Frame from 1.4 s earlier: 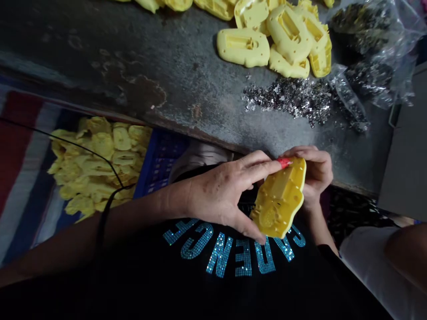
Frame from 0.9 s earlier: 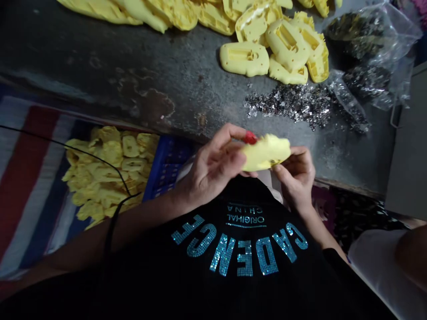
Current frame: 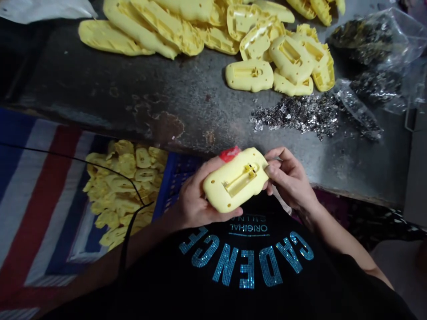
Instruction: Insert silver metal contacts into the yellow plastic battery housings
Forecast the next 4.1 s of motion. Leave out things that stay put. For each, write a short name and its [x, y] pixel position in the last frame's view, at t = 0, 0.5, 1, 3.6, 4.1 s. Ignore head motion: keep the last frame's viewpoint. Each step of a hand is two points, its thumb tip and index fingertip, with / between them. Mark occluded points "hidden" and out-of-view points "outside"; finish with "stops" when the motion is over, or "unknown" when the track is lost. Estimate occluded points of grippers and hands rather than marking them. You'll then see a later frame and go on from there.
yellow plastic battery housing: [236, 180] [220, 160] [235, 165] [259, 183] [284, 151]
small silver metal contact: hidden hidden [290, 144] [276, 178] [299, 154]
left hand: [237, 218]/[227, 156] [206, 192]/[203, 139] [223, 191]/[222, 145] [261, 216]/[258, 168] [272, 168]/[306, 154]
right hand: [266, 163]/[267, 158] [278, 136]/[279, 121] [294, 148]/[291, 148] [279, 184]/[277, 182] [301, 159]/[297, 159]

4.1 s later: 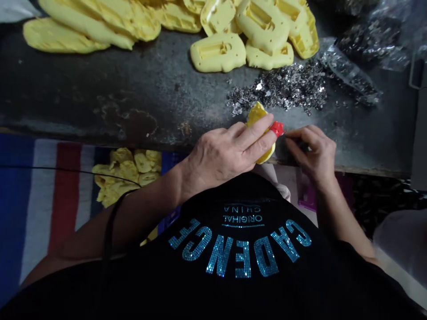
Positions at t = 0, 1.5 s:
yellow plastic battery housing: [262, 132] [212, 150]
small silver metal contact: [285, 134] [244, 145]
left hand: [253, 152]/[284, 130] [224, 192]/[195, 130]
right hand: [287, 139]/[283, 139] [245, 149]/[243, 146]

